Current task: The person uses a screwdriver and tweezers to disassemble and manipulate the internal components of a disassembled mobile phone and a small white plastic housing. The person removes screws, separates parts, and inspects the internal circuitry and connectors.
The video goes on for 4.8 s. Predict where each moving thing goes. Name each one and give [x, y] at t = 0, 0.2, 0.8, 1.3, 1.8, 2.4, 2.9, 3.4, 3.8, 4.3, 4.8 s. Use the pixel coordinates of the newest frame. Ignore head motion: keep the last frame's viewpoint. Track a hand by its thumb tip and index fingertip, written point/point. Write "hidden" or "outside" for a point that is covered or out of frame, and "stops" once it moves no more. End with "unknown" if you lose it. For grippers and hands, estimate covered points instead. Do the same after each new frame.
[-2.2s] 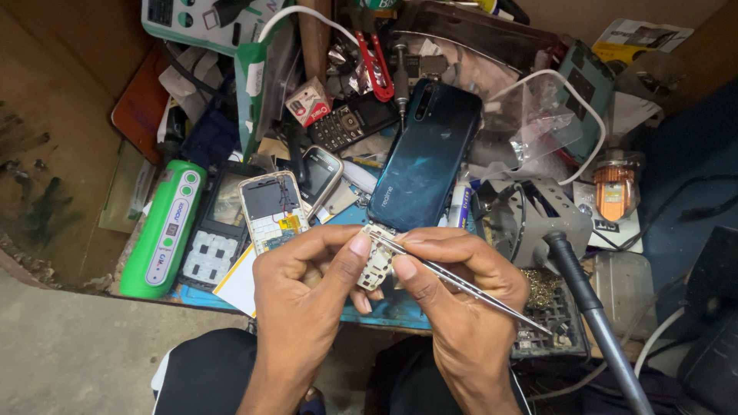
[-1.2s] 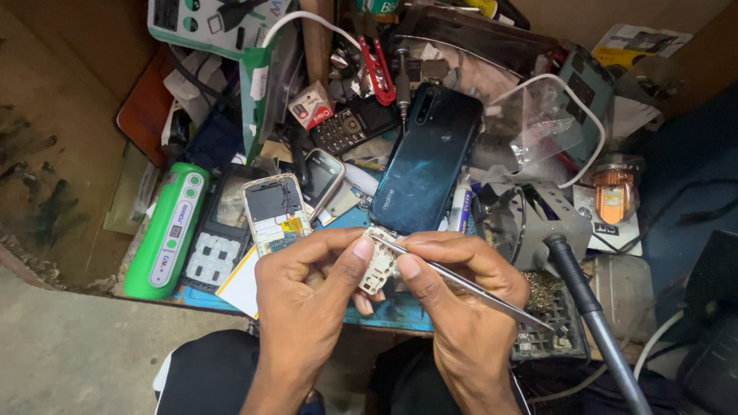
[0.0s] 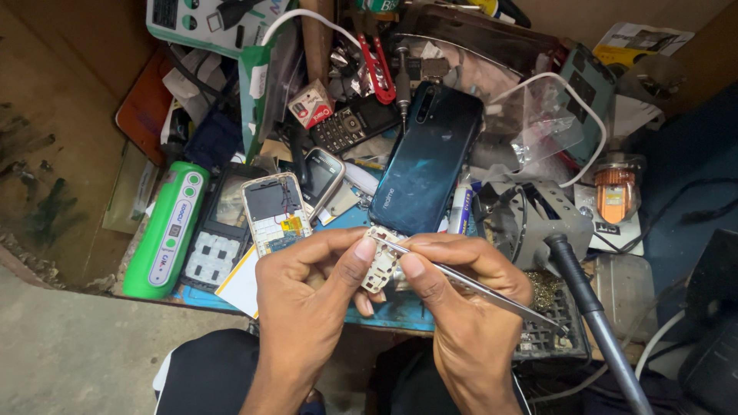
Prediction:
small white plastic housing: [379, 261] [376, 257] [319, 224] [320, 226] [320, 227] [359, 239] [375, 247] [351, 236] stops
metal tweezers: [472, 285] [473, 286] [444, 286] [412, 291] [418, 290] [461, 287] [467, 297] [463, 288] [462, 288] [459, 285] [456, 282]
left hand: [369, 246]/[380, 239] [364, 241]/[373, 232] [303, 212]/[311, 203] [305, 212]/[313, 201] [304, 214]/[311, 203] [341, 227]/[352, 223] [375, 245]/[383, 251] [352, 230]/[357, 232] [360, 235]/[367, 237] [357, 234]/[365, 239] [357, 235]/[362, 236]
right hand: [411, 264]/[422, 252] [412, 264]/[423, 255] [379, 275]/[383, 269] [359, 285]/[366, 274] [362, 280]/[376, 274] [397, 248]/[389, 237] [394, 252]/[390, 254] [411, 258]/[424, 244] [408, 259]/[418, 246] [403, 258]/[412, 249] [403, 258]/[411, 247]

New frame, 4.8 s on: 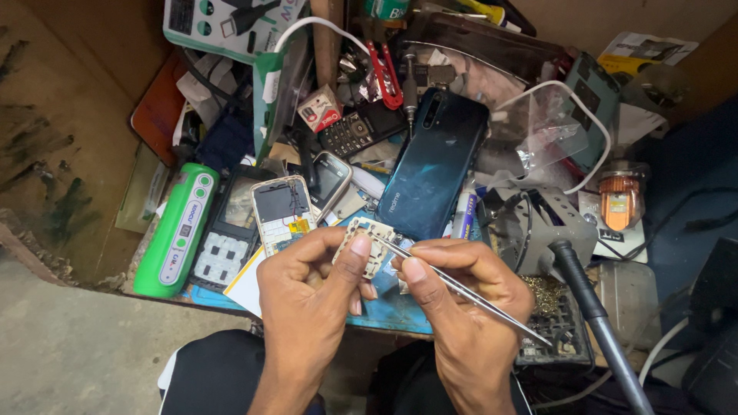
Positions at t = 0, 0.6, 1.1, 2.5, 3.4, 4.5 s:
small white plastic housing: [363, 247] [365, 248] [366, 249] [357, 240] [319, 228] [352, 237]
metal tweezers: [464, 290] [462, 289] [462, 289] [471, 285] [413, 300] [462, 299]
left hand: [365, 242]/[369, 243] [367, 243]/[371, 248] [367, 245]/[373, 245] [352, 233]/[366, 238] [313, 221]/[330, 225] [341, 229]/[358, 234]
right hand: [411, 266]/[419, 256] [412, 268]/[420, 254] [413, 268]/[421, 252] [420, 265]/[427, 252] [363, 293]/[372, 282] [408, 269]/[421, 249]

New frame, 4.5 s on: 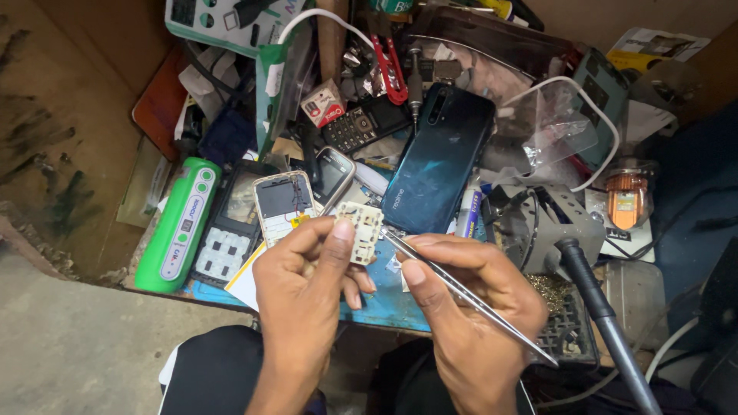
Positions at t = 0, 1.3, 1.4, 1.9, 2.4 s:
left hand: [347, 225]/[363, 230] [380, 242]/[386, 233] [378, 239]/[387, 233] [372, 237]/[378, 246] [371, 238]/[376, 246]

